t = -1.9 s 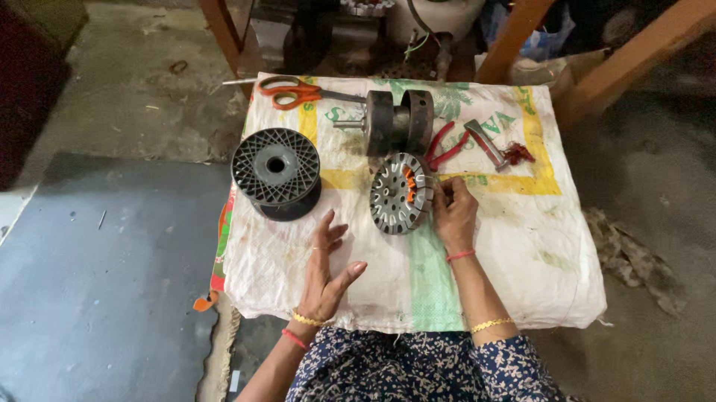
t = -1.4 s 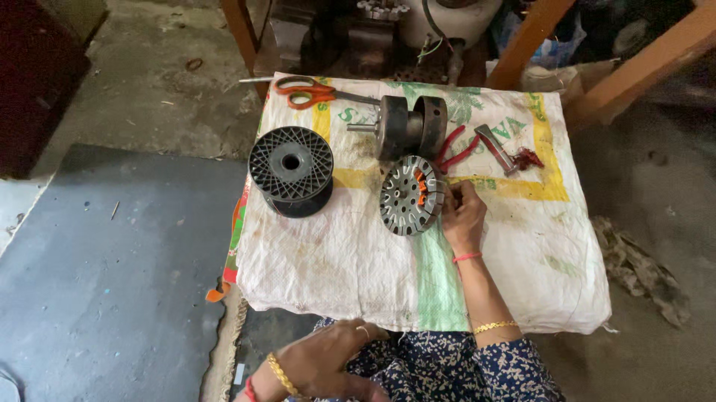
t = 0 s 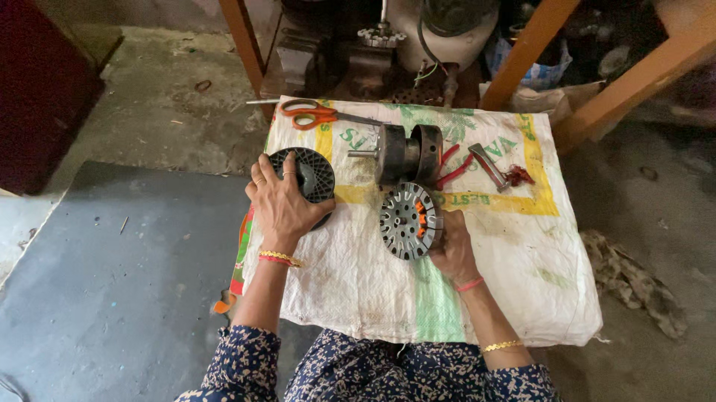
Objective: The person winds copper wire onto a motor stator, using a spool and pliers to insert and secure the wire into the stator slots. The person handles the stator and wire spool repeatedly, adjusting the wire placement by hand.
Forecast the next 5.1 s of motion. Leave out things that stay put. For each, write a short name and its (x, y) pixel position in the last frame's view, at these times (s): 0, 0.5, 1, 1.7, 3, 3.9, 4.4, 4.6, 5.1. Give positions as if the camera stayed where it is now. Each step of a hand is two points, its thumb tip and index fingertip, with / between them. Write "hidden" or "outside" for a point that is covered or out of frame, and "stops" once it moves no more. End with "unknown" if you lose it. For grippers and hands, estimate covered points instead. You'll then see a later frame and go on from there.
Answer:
round slotted motor stator: (409, 221) (417, 216) (417, 207) (420, 203) (423, 213) (417, 204) (418, 206) (417, 207) (433, 212)
left hand: (331, 202)/(287, 153) (331, 201)/(287, 153) (333, 203)/(288, 154) (332, 207)/(289, 156) (330, 206)/(287, 159) (330, 206)/(287, 157) (330, 206)/(287, 158) (330, 206)/(287, 158) (448, 235)/(422, 175)
right hand: (427, 236)/(429, 208) (432, 222)/(435, 205) (430, 226)/(429, 212) (432, 215)/(439, 203) (444, 220)/(448, 205) (437, 222)/(442, 213) (434, 225)/(442, 213) (439, 227)/(444, 210) (469, 186)/(469, 169)

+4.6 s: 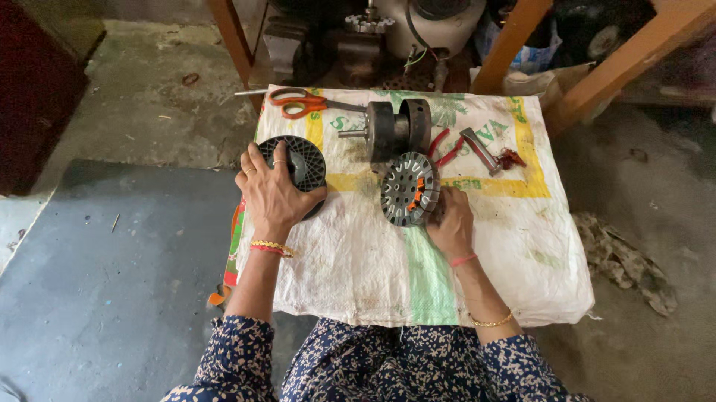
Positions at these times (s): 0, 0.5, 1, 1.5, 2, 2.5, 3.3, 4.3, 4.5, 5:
round slotted motor stator: (409, 190) (425, 190) (420, 189) (416, 193) (416, 185) stops
black spool of copper wire: (291, 174) (291, 177) (291, 177) (291, 177) (291, 177) (296, 176) (297, 153) (333, 203) (338, 223) (364, 285)
flat metal tool with red stripe: (480, 151) (480, 151) (485, 154) (441, 238) (428, 234) (407, 228) stops
left hand: (323, 190)/(279, 142) (440, 213)/(413, 154) (425, 232)/(443, 176) (427, 219)/(435, 159) (431, 219)/(435, 169) (334, 195)/(299, 149) (303, 172)/(237, 103) (325, 224)/(284, 163) (325, 243)/(298, 168) (318, 320)/(351, 198)
right hand: (432, 209)/(437, 192) (461, 168)/(460, 151) (488, 166)/(494, 166) (450, 247)/(448, 233) (420, 230)/(429, 213) (453, 367)/(442, 363) (353, 201)/(388, 138) (378, 267)/(377, 277) (401, 260)/(395, 273) (389, 226)/(389, 237)

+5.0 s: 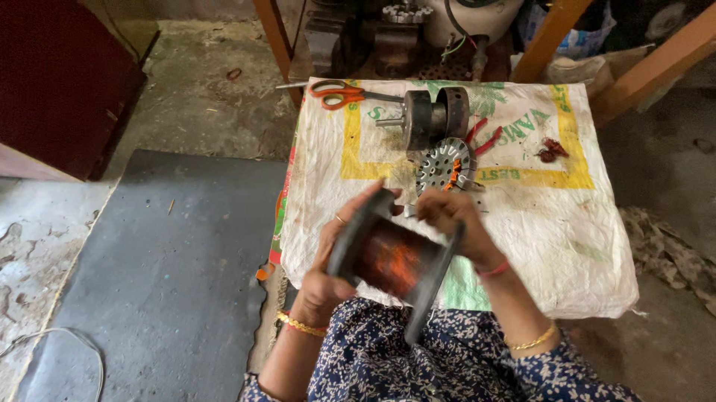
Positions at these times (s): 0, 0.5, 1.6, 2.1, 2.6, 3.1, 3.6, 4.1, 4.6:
black spool of copper wire: (394, 264) (379, 228) (365, 180) (388, 262) (387, 206) (358, 189) (403, 222) (372, 181) (409, 212)
left hand: (353, 290)/(382, 179) (377, 261)/(355, 176) (354, 205)/(320, 147) (345, 296)/(372, 177) (395, 241)/(355, 160) (326, 212)/(312, 160) (401, 248)/(374, 166) (319, 194)/(335, 175) (416, 238)/(378, 163)
right hand: (417, 209)/(417, 219) (439, 239)/(420, 247) (414, 240)/(405, 238) (429, 200)/(425, 198) (425, 202)/(420, 208) (423, 217)/(414, 218) (429, 180)/(429, 185) (439, 201)/(439, 202) (425, 184)/(431, 185)

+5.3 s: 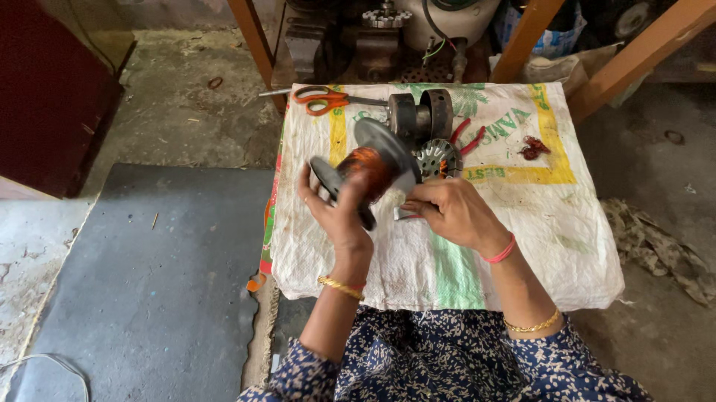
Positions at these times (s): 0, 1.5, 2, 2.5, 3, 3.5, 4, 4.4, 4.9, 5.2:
round slotted motor stator: (436, 163) (436, 163) (451, 158) (457, 165) (465, 177) (463, 180) (460, 181) (459, 178) (461, 171) (458, 179)
black spool of copper wire: (366, 173) (326, 178) (329, 179) (333, 189) stops
left hand: (358, 178)/(312, 161) (345, 197)/(365, 151) (358, 195)/(367, 182) (426, 206)/(429, 182) (421, 216)/(425, 210) (426, 219)/(433, 214) (445, 222)/(445, 221) (453, 205)/(452, 203) (460, 191)/(455, 187) (425, 176)/(421, 178)
right hand: (419, 205)/(406, 201) (476, 170)/(476, 169) (471, 172)/(475, 175) stops

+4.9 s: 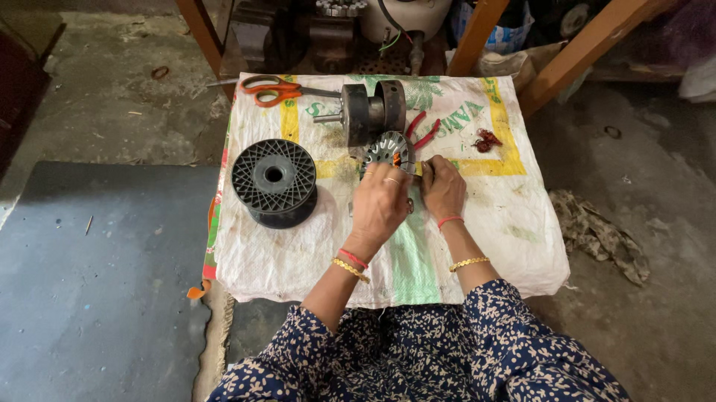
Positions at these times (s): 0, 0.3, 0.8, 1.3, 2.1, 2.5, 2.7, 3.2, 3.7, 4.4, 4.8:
left hand: (407, 183)/(402, 180) (371, 169)/(367, 172) (337, 215)/(336, 214) (379, 207)/(382, 195) (389, 219)/(395, 212) (405, 221)/(401, 218) (413, 224)/(411, 219) (366, 186)/(363, 190) (337, 250)/(325, 242) (374, 217)/(380, 210) (391, 227)/(395, 215)

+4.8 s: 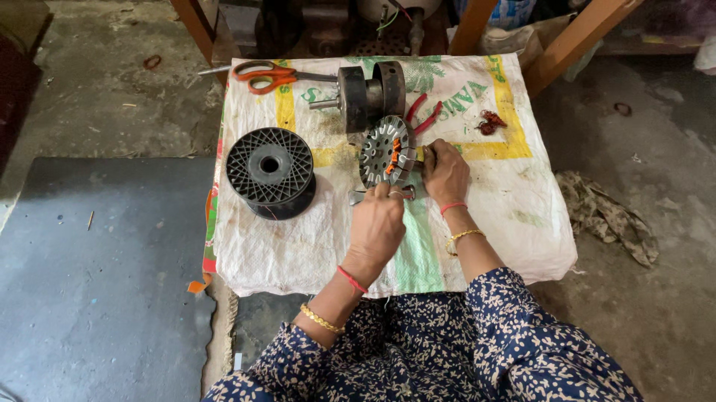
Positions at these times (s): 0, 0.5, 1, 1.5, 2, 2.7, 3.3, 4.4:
left hand: (389, 211)/(393, 199) (395, 210)/(405, 201) (396, 220)/(400, 214) (413, 186)/(422, 179) (402, 173)/(409, 168) (309, 218)/(317, 209) (374, 198)/(373, 167) (422, 188)/(422, 184)

